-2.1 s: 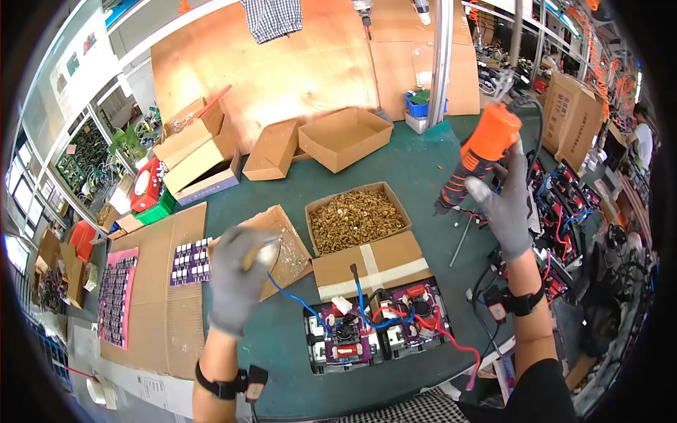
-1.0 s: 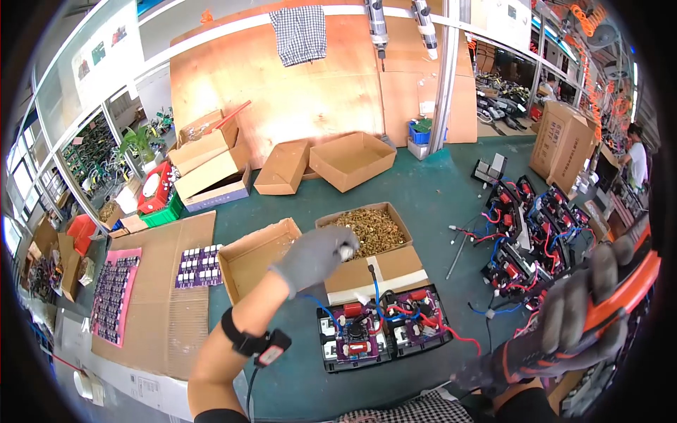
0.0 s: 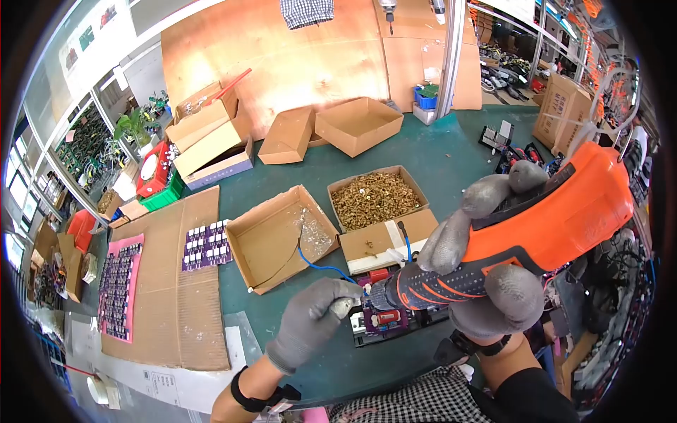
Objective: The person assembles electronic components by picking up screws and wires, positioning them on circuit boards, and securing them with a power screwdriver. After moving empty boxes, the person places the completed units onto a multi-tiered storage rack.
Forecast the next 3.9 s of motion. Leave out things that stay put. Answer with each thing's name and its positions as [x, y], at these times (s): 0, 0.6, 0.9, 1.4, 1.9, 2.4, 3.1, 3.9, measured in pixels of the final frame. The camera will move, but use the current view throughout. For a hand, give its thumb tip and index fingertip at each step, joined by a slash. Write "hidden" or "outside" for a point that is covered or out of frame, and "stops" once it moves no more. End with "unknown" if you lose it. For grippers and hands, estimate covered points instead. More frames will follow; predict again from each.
orange power screwdriver: [513, 241] [505, 239] [485, 184] [426, 161] [441, 158] [413, 187] [375, 190] [451, 151]
left hand: [353, 307]/[356, 291] [361, 318]/[365, 283] [357, 302]/[360, 271] [342, 281]/[330, 249] [343, 283]/[332, 251] [362, 307]/[346, 238] [374, 317]/[367, 266] [360, 253]/[366, 244]
right hand: [499, 273]/[508, 149] [500, 281]/[496, 161] [439, 258]/[422, 130] [392, 228]/[383, 130] [430, 211]/[415, 121] [356, 254]/[351, 182] [336, 252]/[329, 197] [413, 193]/[415, 130]

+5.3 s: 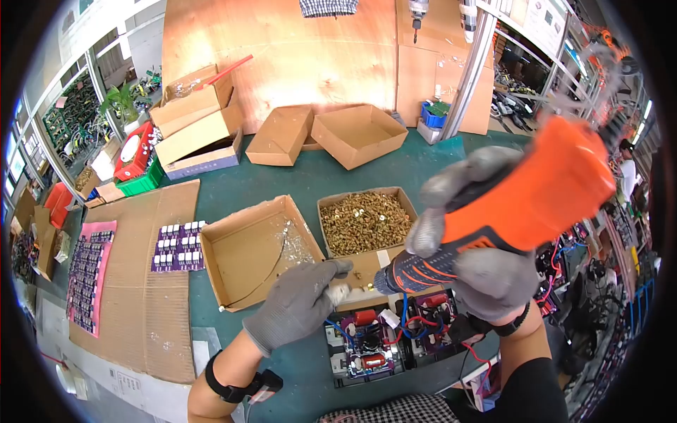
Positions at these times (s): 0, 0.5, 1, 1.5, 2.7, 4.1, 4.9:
orange power screwdriver: [502, 215] [458, 216] [457, 229] [470, 241] [456, 218] [595, 217] [520, 220]
left hand: [354, 309]/[349, 270] [356, 356]/[372, 308] [358, 353]/[372, 324] [362, 352]/[374, 322] [364, 214]/[399, 226] [414, 300]/[426, 279] [425, 297]/[436, 288]
right hand: [456, 263]/[467, 151] [408, 280]/[407, 201] [398, 295]/[406, 216] [413, 298]/[419, 235] [439, 282]/[424, 221] [579, 252]/[578, 177] [475, 274]/[480, 203]

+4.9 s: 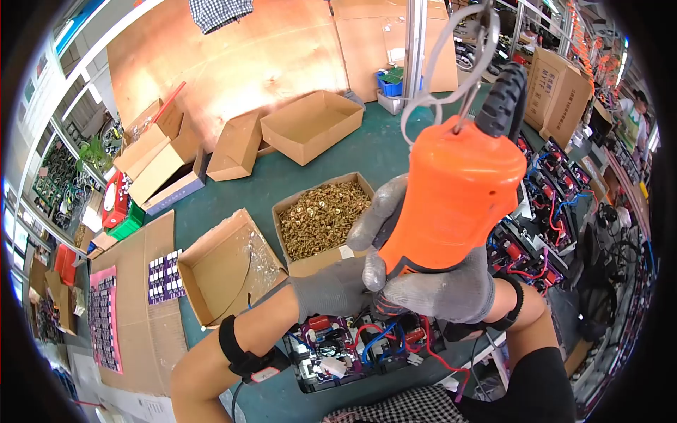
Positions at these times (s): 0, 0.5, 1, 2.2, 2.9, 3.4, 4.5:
orange power screwdriver: [450, 211] [425, 233] [508, 180] [580, 196] [533, 202] [497, 191] [521, 198]
left hand: [380, 298]/[396, 284] [387, 303]/[403, 283] [316, 280]/[323, 265] [353, 287]/[373, 274] [375, 296]/[404, 278] [374, 307]/[414, 292] [344, 284]/[336, 273]
right hand: [380, 296]/[378, 200] [364, 306]/[356, 234] [424, 265]/[440, 150] [531, 285]/[551, 139] [477, 263]/[487, 174] [449, 254]/[456, 178] [481, 262]/[474, 183]

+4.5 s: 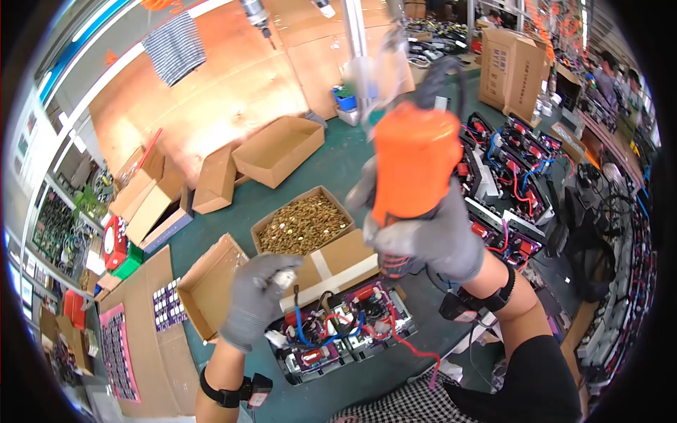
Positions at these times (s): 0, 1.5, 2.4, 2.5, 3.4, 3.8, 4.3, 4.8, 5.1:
orange power screwdriver: [413, 174] [255, 346] [222, 353] [230, 347] [251, 324] [248, 333] [253, 326] [193, 333] [185, 338]
thin black wire with white connector: hidden [227, 298] [217, 358] [220, 361] [223, 356] [220, 356] [218, 350] [203, 344] [194, 340]
left hand: [301, 277]/[296, 270] [224, 298]/[219, 296] [203, 347]/[203, 342] [215, 349]/[213, 344] [213, 337]/[211, 333] [210, 336]/[209, 333] [224, 341]/[222, 328] [244, 341]/[266, 325] [256, 367]/[274, 341]
right hand: [381, 236]/[366, 173] [244, 389]/[238, 270] [232, 403]/[198, 298] [238, 394]/[200, 297] [240, 371]/[205, 303] [248, 370]/[198, 311] [236, 373]/[205, 317] [196, 378]/[167, 332] [205, 391]/[169, 349]

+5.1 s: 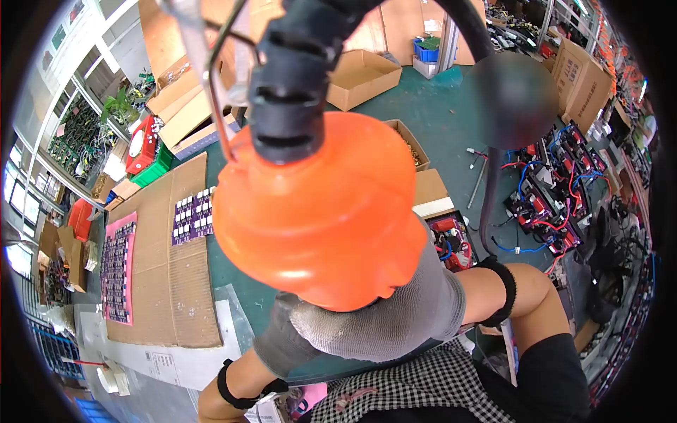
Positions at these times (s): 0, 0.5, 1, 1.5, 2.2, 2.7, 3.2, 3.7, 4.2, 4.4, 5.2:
orange power screwdriver: [323, 217] [369, 234] [375, 193] [408, 186] [398, 188] [382, 184] [427, 159] [578, 105] [590, 125] [586, 129] [617, 190]
thin black wire with white connector: [267, 244] [247, 231] [269, 266] [331, 224] stops
left hand: [321, 294]/[345, 265] [349, 319]/[353, 273] [355, 330]/[348, 283] [386, 353]/[361, 322] [395, 350]/[352, 313] [382, 343]/[368, 323] [341, 333]/[331, 308] [354, 170]/[357, 162] [368, 184]/[369, 180] [373, 199]/[377, 189] [381, 284]/[376, 251]
right hand: [316, 322]/[292, 234] [317, 346]/[292, 308] [312, 304]/[300, 268] [324, 296]/[305, 216] [319, 304]/[291, 216] [316, 302]/[294, 223] [339, 285]/[304, 185] [598, 136]/[553, 51] [597, 159]/[563, 75] [586, 166]/[555, 79] [610, 242]/[599, 104]

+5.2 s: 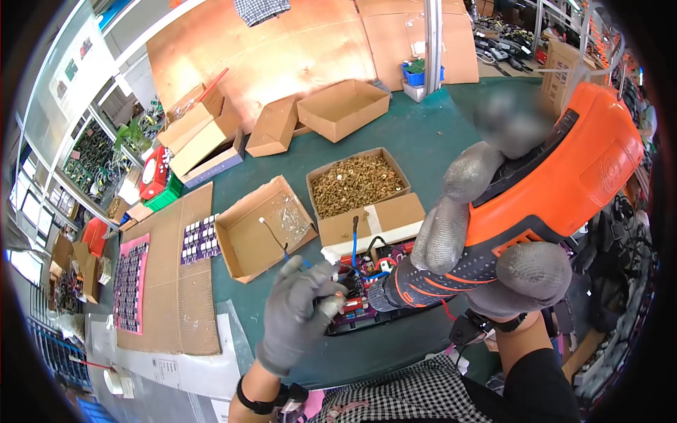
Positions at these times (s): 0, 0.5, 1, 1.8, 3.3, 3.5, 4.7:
orange power screwdriver: [524, 206] [506, 234] [450, 198] [427, 227] [418, 238] [421, 232] [387, 216]
left hand: [340, 299]/[333, 270] [355, 309]/[347, 273] [365, 329]/[361, 289] [371, 312]/[358, 291] [380, 315]/[368, 279] [393, 306]/[370, 262] [363, 324]/[353, 294]
right hand: [512, 266]/[501, 112] [465, 301]/[470, 136] [379, 263]/[387, 174] [356, 299]/[340, 235] [376, 309]/[359, 222] [371, 299]/[355, 220] [367, 281]/[358, 220]

